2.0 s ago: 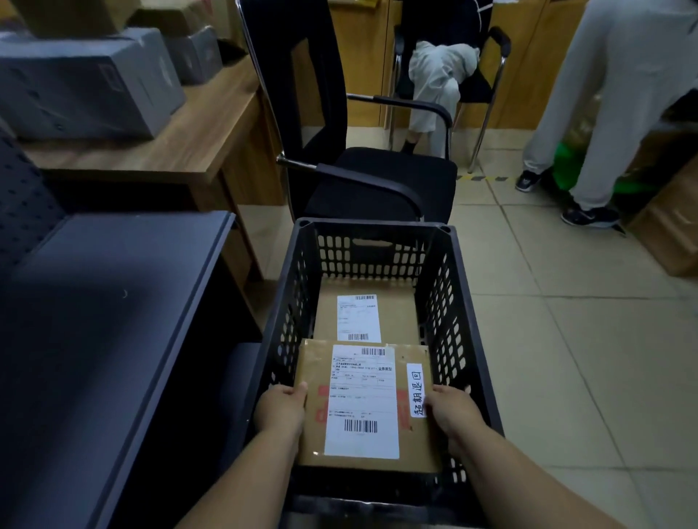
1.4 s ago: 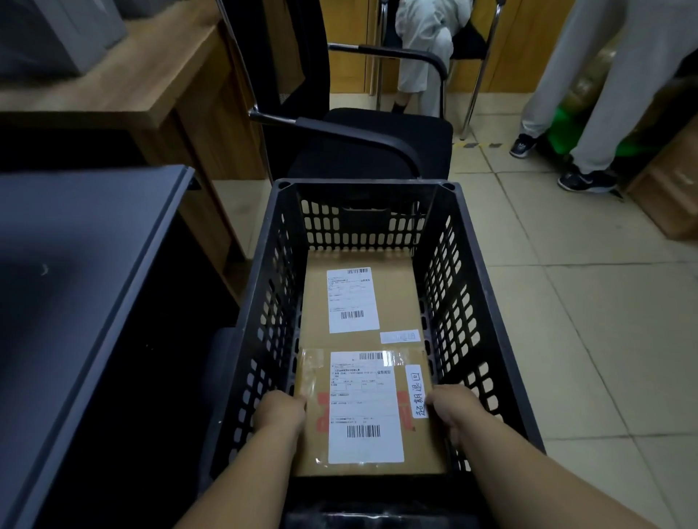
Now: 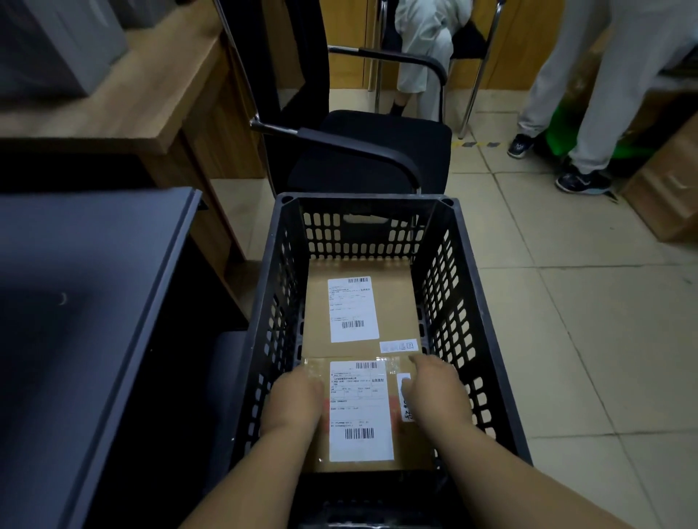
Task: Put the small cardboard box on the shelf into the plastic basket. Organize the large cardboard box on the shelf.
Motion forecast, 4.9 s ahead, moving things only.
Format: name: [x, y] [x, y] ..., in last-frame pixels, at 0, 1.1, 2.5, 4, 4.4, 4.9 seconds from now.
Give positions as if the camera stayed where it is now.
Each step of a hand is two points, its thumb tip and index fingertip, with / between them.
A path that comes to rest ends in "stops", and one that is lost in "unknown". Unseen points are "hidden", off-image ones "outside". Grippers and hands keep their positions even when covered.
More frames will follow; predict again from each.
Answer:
left hand: [310, 376]/[313, 389] [199, 140]/[148, 164] unknown
right hand: [412, 372]/[410, 358] [392, 162]/[391, 157] unknown

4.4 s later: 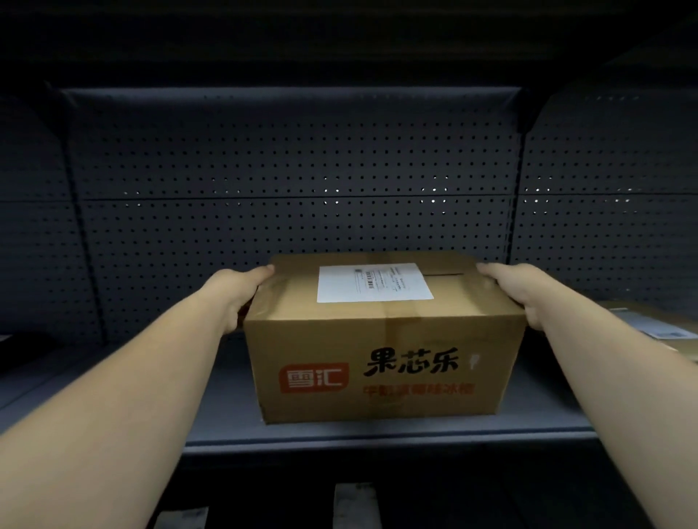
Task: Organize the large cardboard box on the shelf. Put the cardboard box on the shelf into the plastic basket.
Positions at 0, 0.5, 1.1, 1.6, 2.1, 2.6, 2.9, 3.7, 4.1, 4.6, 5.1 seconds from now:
large printed cardboard box: [382, 340] [375, 328] [382, 309] [388, 322] [387, 339] [384, 347] [375, 338] stops
left hand: [277, 263]/[270, 286] [233, 300]/[229, 301] [221, 307]/[207, 296] [266, 280]/[259, 282] [294, 275]/[280, 289] [295, 272]/[290, 292] [279, 252]/[272, 267] [451, 406]/[425, 385] [594, 411]/[557, 403] outside/[671, 375] [631, 339]/[599, 345]
right hand: [472, 262]/[480, 282] [506, 288]/[503, 289] [534, 314]/[540, 299] [500, 271]/[504, 274] [470, 273]/[486, 290] [467, 272]/[482, 290] [494, 252]/[503, 267] [548, 398]/[554, 372] [691, 418]/[692, 396] outside outside

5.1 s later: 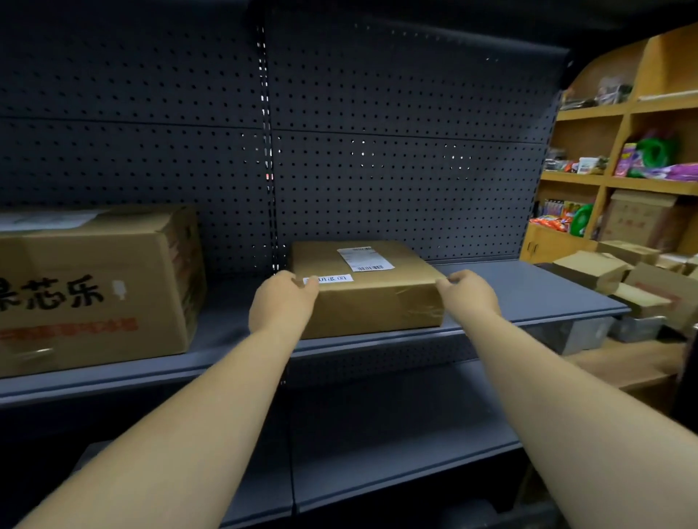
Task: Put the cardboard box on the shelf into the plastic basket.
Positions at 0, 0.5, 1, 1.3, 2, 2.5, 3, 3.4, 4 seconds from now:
flat square cardboard box: [365, 286] [370, 288] [373, 276] [380, 265] [499, 294] [677, 382] [697, 455] [682, 511] outside
left hand: [310, 273]/[297, 281] [306, 255]/[299, 265] [312, 244]/[305, 254] [316, 241]/[304, 237] [417, 276]/[398, 257] [560, 343]/[540, 318] [599, 401]/[588, 378] [605, 447]/[599, 428] [598, 516]/[598, 508]
right hand: [440, 276]/[449, 278] [416, 260]/[420, 274] [422, 256]/[431, 267] [436, 255]/[444, 264] [587, 316]/[594, 316] outside outside outside outside

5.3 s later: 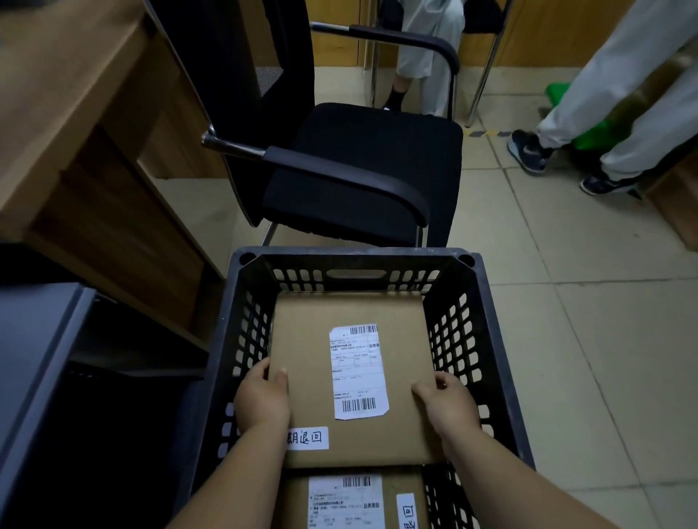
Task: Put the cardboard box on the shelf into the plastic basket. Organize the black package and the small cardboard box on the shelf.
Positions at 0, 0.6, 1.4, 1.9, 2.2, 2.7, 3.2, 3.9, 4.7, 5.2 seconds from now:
flat square cardboard box: [354, 378] [343, 420] [343, 420] [343, 420] [343, 420] hidden hidden hidden hidden hidden
left hand: [277, 364]/[271, 356] [287, 356]/[277, 339] unknown
right hand: [417, 381]/[424, 372] [409, 364]/[417, 324] unknown

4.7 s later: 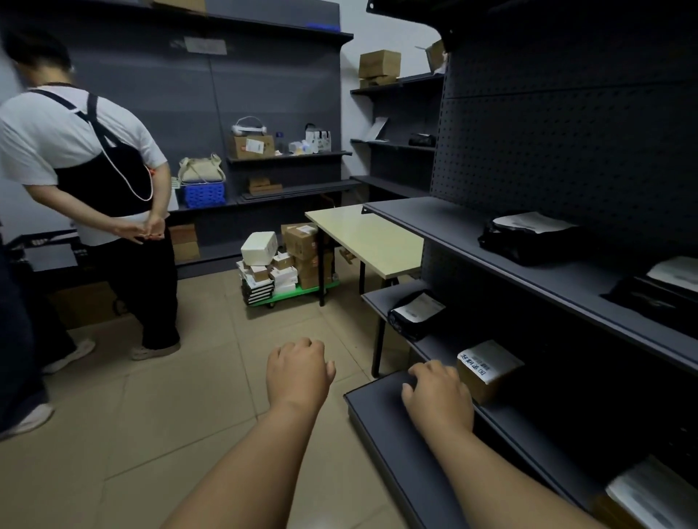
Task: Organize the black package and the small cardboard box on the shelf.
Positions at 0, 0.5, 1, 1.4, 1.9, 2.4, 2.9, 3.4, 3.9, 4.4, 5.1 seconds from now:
black plastic package with white label: [418, 313] [418, 313] [418, 313] [418, 313] [418, 313] [418, 313] [416, 313] [410, 307] [399, 298] [402, 300] [414, 316]
left hand: [330, 352]/[320, 347] [312, 289]/[309, 287] [320, 280]/[315, 279] [349, 264]/[345, 264] [382, 270]/[380, 271] [397, 292]/[390, 296] [408, 299]/[409, 305] [401, 294]/[404, 295] [389, 291]/[390, 288] [392, 292]/[393, 289] [404, 304]/[403, 303]
right hand: [404, 377]/[409, 365] [366, 318]/[376, 312] [356, 307]/[369, 304] [385, 285]/[395, 285] [414, 292]/[423, 294] [425, 315]/[424, 324] [429, 320]/[429, 325] [418, 315]/[420, 321] [406, 309]/[407, 307] [408, 311]/[411, 310] [423, 324]/[431, 334]

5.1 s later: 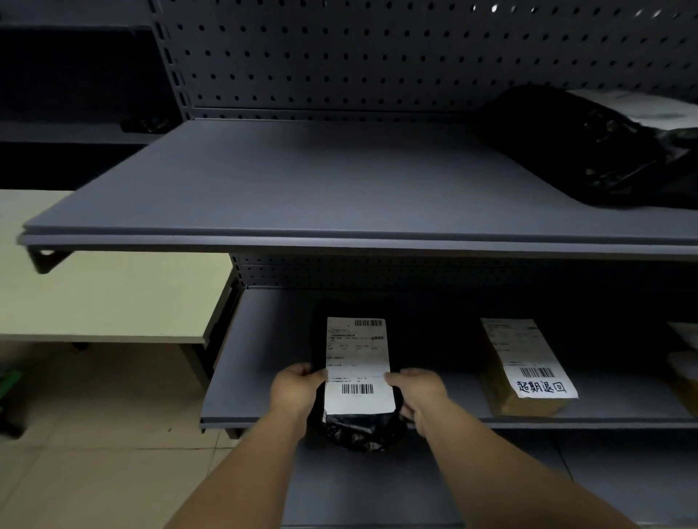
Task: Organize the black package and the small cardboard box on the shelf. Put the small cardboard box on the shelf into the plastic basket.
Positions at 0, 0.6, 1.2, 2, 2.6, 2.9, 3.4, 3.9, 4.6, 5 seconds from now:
small narrow cardboard box with white label: [526, 366] [526, 366] [526, 366] [526, 366] [526, 366] [526, 366] [525, 366] [529, 366] [572, 383] [620, 407]
left hand: [325, 372]/[326, 373] [322, 373]/[322, 372] [338, 367]/[329, 365] [521, 412]/[493, 407] [556, 432]/[524, 430] [520, 401]/[497, 406] [506, 358]/[504, 366] [504, 352]/[504, 364] [552, 395]/[543, 382] [598, 419]/[581, 402]
right hand: [382, 374]/[392, 372] [382, 380]/[389, 375] [415, 370]/[419, 352] [621, 422]/[607, 404] [659, 432]/[645, 407] [608, 403]/[600, 393] [561, 362]/[550, 374] [551, 357]/[545, 370] [603, 398]/[587, 387] [657, 428]/[640, 413]

